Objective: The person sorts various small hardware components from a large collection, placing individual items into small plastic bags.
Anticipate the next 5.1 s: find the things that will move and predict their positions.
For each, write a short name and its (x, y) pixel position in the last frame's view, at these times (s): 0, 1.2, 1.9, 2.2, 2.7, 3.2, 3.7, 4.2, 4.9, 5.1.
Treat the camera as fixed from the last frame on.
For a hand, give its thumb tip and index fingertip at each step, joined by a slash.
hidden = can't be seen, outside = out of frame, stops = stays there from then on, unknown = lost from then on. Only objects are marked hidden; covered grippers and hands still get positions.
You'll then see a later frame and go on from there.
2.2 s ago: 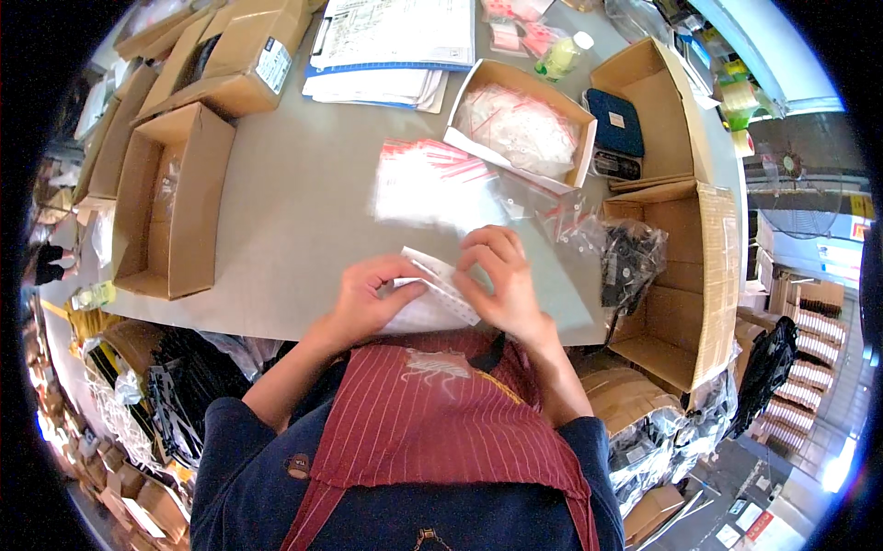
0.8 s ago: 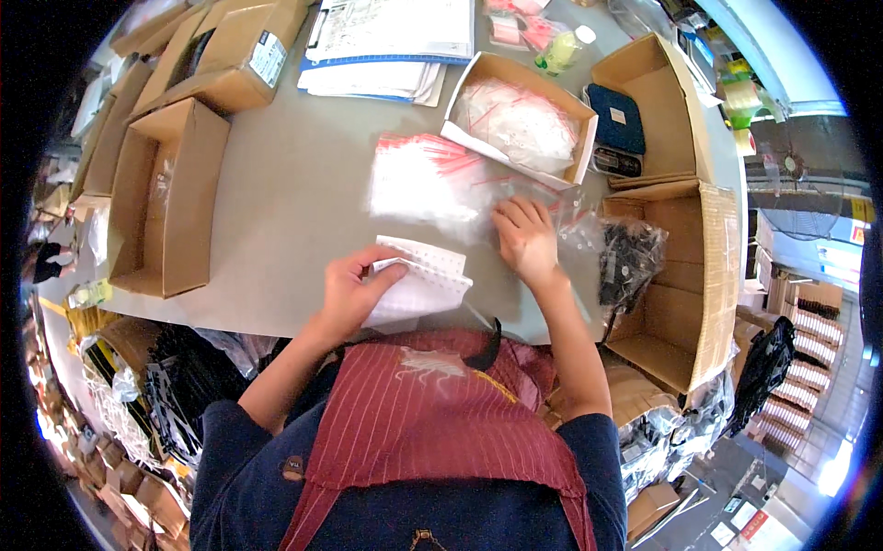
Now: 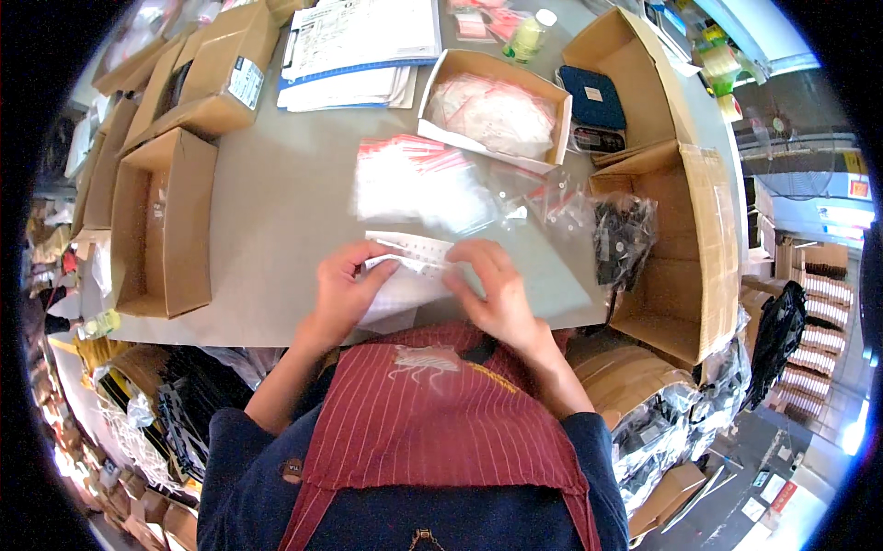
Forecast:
white sticker label sheet: (407, 273) (411, 274) (419, 286) (418, 284) (403, 277) (404, 272) (431, 281) (423, 282) (451, 287) (466, 293)
small clear zip bag with white parts: hidden hidden hidden hidden hidden (570, 213) (552, 255) (564, 261) (519, 259) (489, 242)
left hand: (392, 264)/(394, 256) (395, 273)/(400, 262) (400, 278)/(404, 268) (400, 276)/(404, 267) (388, 264)/(388, 252) (387, 259)/(388, 247) (412, 269)/(415, 258) (405, 269)/(407, 257) (428, 280)/(436, 270) (450, 281)/(461, 274)
right hand: (455, 277)/(458, 259) (457, 278)/(462, 263) (464, 278)/(468, 258) (471, 273)/(475, 262) (536, 250)/(531, 238) (567, 237)/(577, 210) (514, 282)/(521, 269) (563, 267)/(562, 273) (511, 274)/(510, 280) (485, 260)/(487, 267)

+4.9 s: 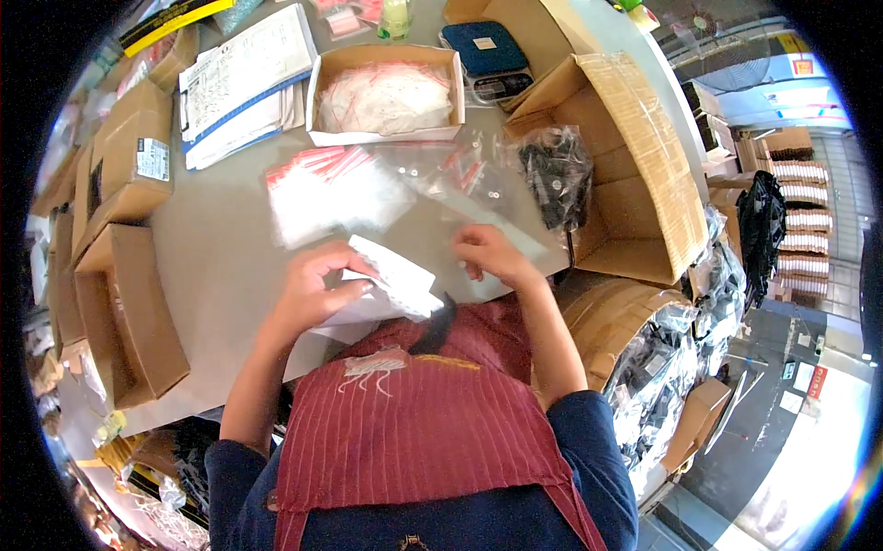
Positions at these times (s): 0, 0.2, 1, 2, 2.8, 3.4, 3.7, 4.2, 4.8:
small clear zip bag with white parts: (448, 231) (413, 225) (414, 220) (408, 222) stops
small clear zip bag with white parts: hidden hidden hidden (471, 229) (470, 234) (470, 234) (470, 234) (460, 224) (420, 211)
left hand: (362, 284)/(367, 272) (382, 278)/(391, 267) (392, 271)/(400, 266) (391, 269)/(399, 263) (390, 262)/(388, 250) (385, 258)/(387, 248) (384, 272)/(381, 260) (373, 288)/(375, 277) (375, 286)/(372, 280)
right hand: (452, 249)/(454, 255) (420, 244)/(426, 249) (428, 229)/(442, 223) (480, 238)/(482, 231) (431, 284)/(436, 276) (436, 296)/(431, 289) (478, 247)/(478, 249) (461, 241)/(471, 239) (416, 223)/(428, 214)

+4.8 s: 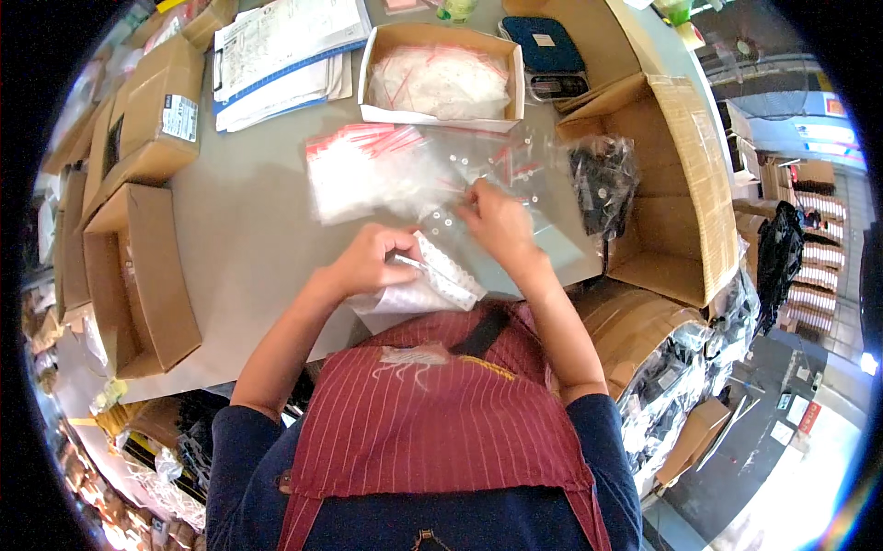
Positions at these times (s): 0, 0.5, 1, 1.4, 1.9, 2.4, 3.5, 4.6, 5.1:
white sticker label sheet: (428, 281) (421, 280) (420, 274) (411, 271) (401, 267) (405, 264) (421, 257) (434, 268) (445, 266)
small clear zip bag with white parts: (446, 208) (500, 200) (541, 222) (539, 222) (540, 158) (479, 98) hidden hidden hidden
small clear zip bag with white parts: (469, 201) (508, 203) (546, 231) (543, 230) (550, 164) (482, 98) hidden hidden hidden
left hand: (415, 272)/(412, 266) (409, 272)/(405, 263) (401, 264)/(402, 254) (385, 255)/(386, 244) (377, 252)/(377, 239) (386, 256)/(387, 242) (408, 245)/(402, 231) (416, 258)/(419, 248) (433, 255)/(437, 246)
right hand: (461, 212)/(473, 204) (511, 223)/(510, 214) (557, 226)/(571, 197) (561, 228)/(565, 225) (571, 161)/(559, 160) (500, 76)/(486, 86) (480, 247)/(477, 232) (476, 222)/(492, 224) (484, 228)/(486, 223)

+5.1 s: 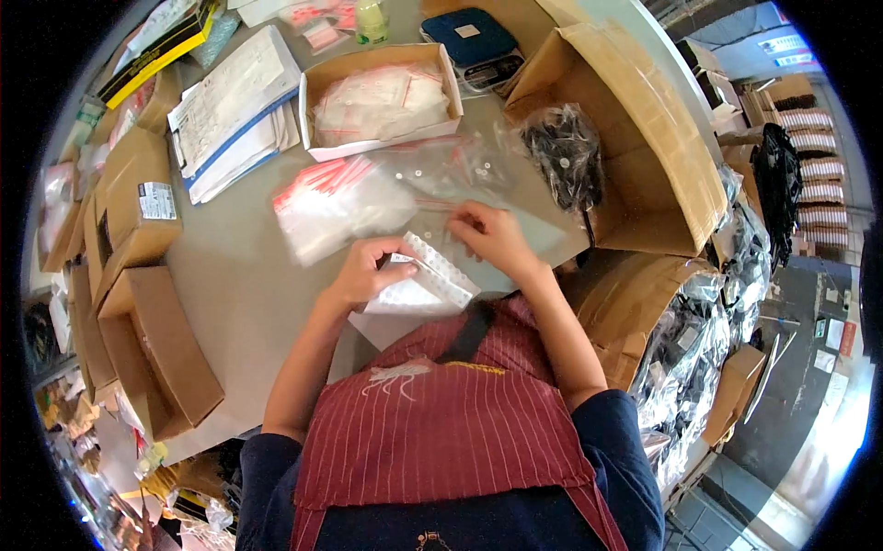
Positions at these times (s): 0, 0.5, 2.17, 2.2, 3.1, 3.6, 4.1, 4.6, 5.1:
right hand: (453, 233)/(456, 228) (470, 275)/(471, 266) (479, 247)/(480, 237) (480, 246)/(481, 237) (474, 290)/(478, 277) (472, 299)/(479, 284) (473, 294)/(480, 280) (484, 239)/(483, 231) (464, 280)/(464, 267)

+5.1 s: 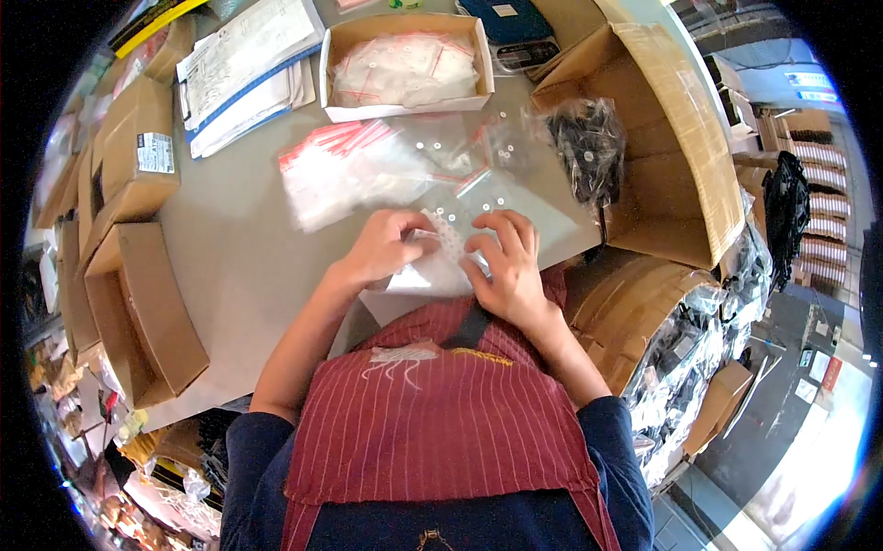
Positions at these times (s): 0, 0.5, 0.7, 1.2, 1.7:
white sticker label sheet: (433, 264) (436, 271) (434, 270) (419, 279) (382, 277)
small clear zip bag with white parts: (443, 202) (443, 202) (443, 202) (443, 202) (454, 184)
small clear zip bag with white parts: (490, 201) (490, 201) (490, 201) (491, 203) (462, 182)
left hand: (431, 248)/(431, 233) (423, 260)/(424, 253) (421, 261)/(418, 256) (395, 273)/(396, 264) (354, 273)/(359, 260)
right hand: (474, 262)/(477, 248) (460, 228)/(462, 221) (441, 222)/(442, 212) (494, 221)/(521, 198) (449, 234)/(456, 212)

